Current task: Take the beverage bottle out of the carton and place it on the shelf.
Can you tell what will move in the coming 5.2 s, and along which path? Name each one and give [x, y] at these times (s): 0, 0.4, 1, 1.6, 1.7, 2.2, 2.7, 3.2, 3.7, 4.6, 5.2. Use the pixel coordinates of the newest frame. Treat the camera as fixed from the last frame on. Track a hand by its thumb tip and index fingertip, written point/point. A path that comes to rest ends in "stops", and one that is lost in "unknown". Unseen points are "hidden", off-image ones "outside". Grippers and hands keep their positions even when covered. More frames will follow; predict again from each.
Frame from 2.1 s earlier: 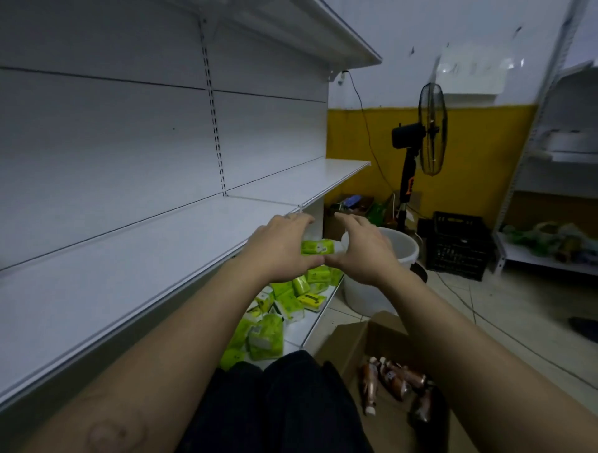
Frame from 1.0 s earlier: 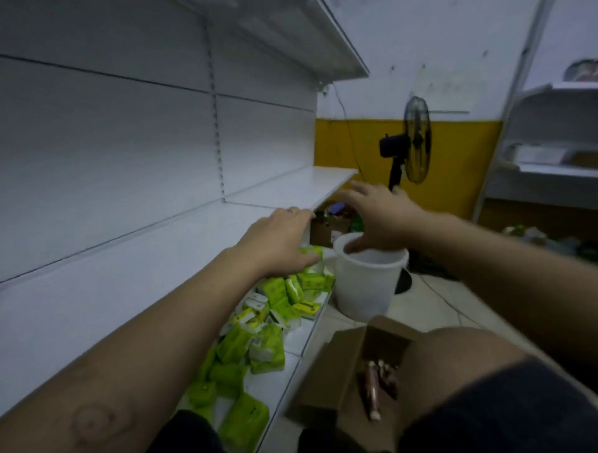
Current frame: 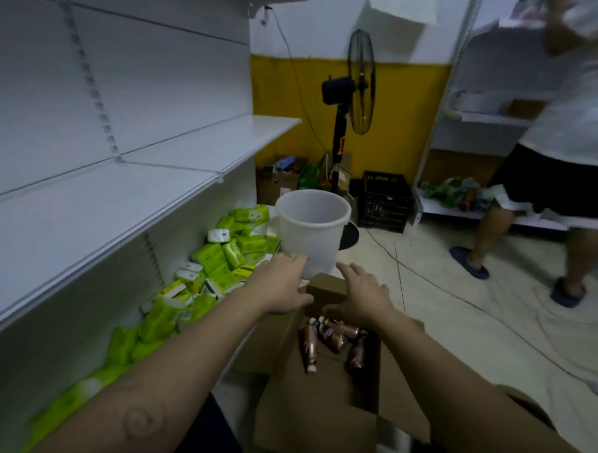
brown Nescafe coffee bottle: [310, 345] [310, 345] [310, 345] [310, 345] [310, 345] [310, 353] [299, 368] [313, 373] [310, 379] [324, 279] [275, 164]
brown Nescafe coffee bottle: [357, 353] [357, 353] [357, 353] [357, 353] [357, 353] [363, 351] [360, 359] [357, 361] [341, 389] [347, 282] [327, 170]
left hand: [316, 292]/[307, 251] [329, 309]/[329, 270] [331, 330]/[335, 297] [324, 344]/[331, 327] [319, 346]/[327, 332] [307, 350]/[320, 339] [304, 363]/[314, 345] [314, 369]/[310, 354] [320, 380]/[304, 371] [335, 291]/[319, 275] [294, 187]/[262, 159]
right hand: [321, 306]/[337, 256] [337, 323]/[360, 282] [349, 341]/[367, 309] [340, 340]/[348, 331] [342, 344]/[351, 334] [343, 360]/[351, 346] [343, 364]/[361, 352] [341, 366]/[362, 346] [329, 388]/[349, 382] [331, 291]/[346, 275] [304, 191]/[327, 159]

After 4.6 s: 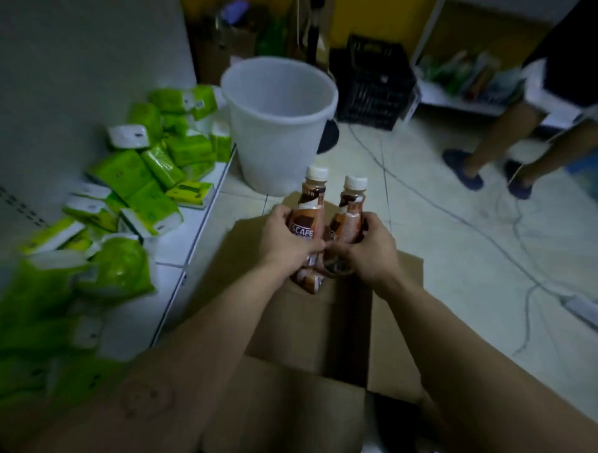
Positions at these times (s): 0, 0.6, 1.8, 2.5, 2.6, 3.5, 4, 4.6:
brown Nescafe coffee bottle: [306, 219] outside hidden hidden hidden hidden hidden hidden
brown Nescafe coffee bottle: [345, 227] outside hidden hidden hidden hidden hidden hidden

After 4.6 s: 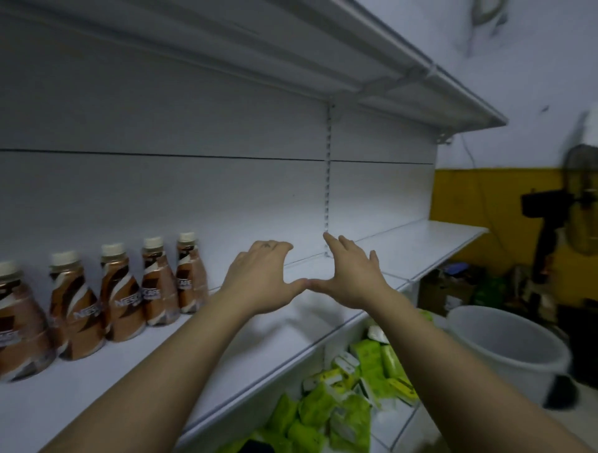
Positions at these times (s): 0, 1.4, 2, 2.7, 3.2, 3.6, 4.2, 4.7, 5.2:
brown Nescafe coffee bottle: outside outside outside outside outside outside [497, 291] [341, 239] [242, 262]
brown Nescafe coffee bottle: outside outside outside outside outside outside [541, 297] [370, 237] [267, 259]
left hand: [311, 274]/[293, 236] outside outside outside outside outside/[524, 451] [522, 319]/[481, 288] [365, 260]/[334, 238] [260, 278]/[235, 262]
right hand: [301, 277]/[326, 227] outside outside outside outside outside [507, 319]/[542, 307] [349, 262]/[373, 246] [254, 285]/[270, 268]

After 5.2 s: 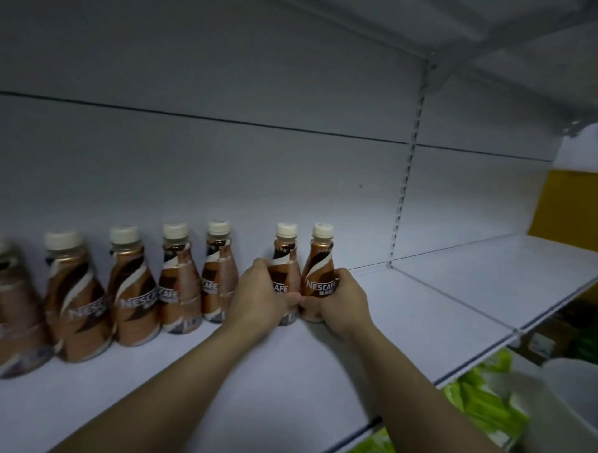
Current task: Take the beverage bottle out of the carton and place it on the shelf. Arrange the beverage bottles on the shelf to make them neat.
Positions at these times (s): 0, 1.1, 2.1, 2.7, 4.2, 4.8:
brown Nescafe coffee bottle: [284, 275] [255, 259] [250, 263] stops
brown Nescafe coffee bottle: [318, 274] [286, 263] [272, 258] stops
left hand: [305, 294]/[277, 267] [248, 305]/[261, 255] [377, 289]/[367, 240] [321, 306]/[311, 251] outside outside
right hand: [296, 302]/[320, 281] [282, 291]/[287, 266] [373, 288]/[417, 228] [356, 299]/[405, 237] outside/[23, 339] outside

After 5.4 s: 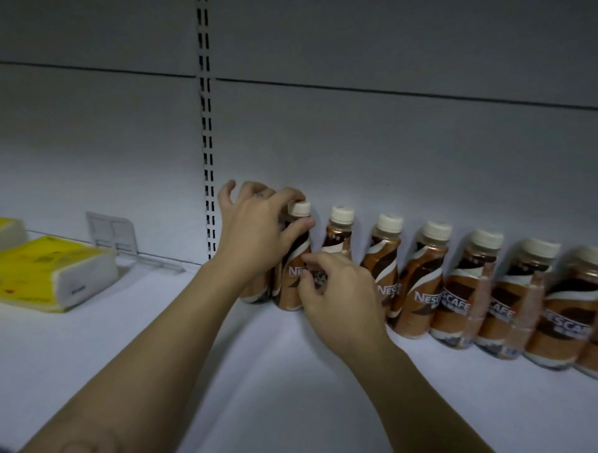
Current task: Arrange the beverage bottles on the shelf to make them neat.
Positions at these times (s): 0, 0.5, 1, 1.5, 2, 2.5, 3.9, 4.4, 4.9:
brown Nescafe coffee bottle: [335, 257] [335, 257] [335, 257] [331, 267] [325, 265] [325, 264] [328, 252] stops
brown Nescafe coffee bottle: [380, 265] [380, 265] [380, 265] [380, 265] [380, 265] [375, 275] [369, 274] [370, 275] [373, 288]
left hand: [312, 214]/[301, 199] [295, 213]/[303, 194] [290, 211]/[300, 190] [349, 202]/[360, 178] [339, 212]/[346, 193] [342, 212]/[343, 188] [384, 218]/[390, 204] [396, 233]/[396, 200] [457, 238]/[454, 209]
right hand: [304, 270]/[299, 259] [288, 288]/[284, 267] [297, 277]/[293, 261] [343, 255]/[343, 256] [340, 264]/[340, 253] [371, 235]/[366, 236] [381, 288]/[375, 260] [461, 255]/[452, 257] [444, 273]/[435, 262]

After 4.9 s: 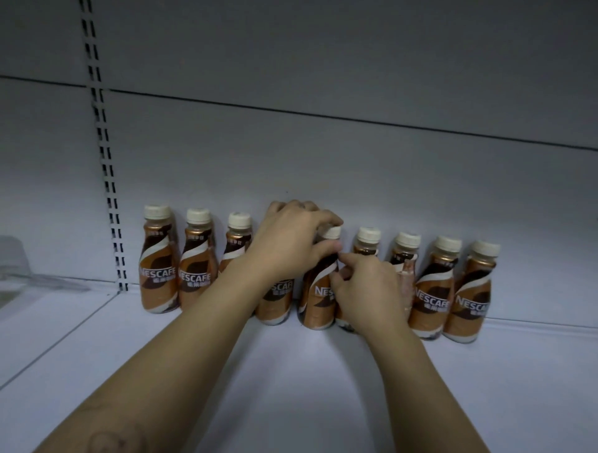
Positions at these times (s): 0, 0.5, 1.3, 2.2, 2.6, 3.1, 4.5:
brown Nescafe coffee bottle: [359, 271] [359, 271] [357, 283] [352, 284] [350, 282] [350, 282] [354, 288]
left hand: [342, 236]/[342, 211] [328, 233]/[336, 212] [337, 224]/[340, 202] [371, 232]/[376, 214] [371, 228]/[365, 215] [373, 233]/[371, 214] [419, 240]/[410, 225]
right hand: [337, 267]/[331, 258] [327, 269]/[331, 252] [352, 245]/[346, 252] [358, 280]/[370, 246] [354, 286]/[365, 254] [360, 288]/[367, 263] [439, 238]/[441, 227]

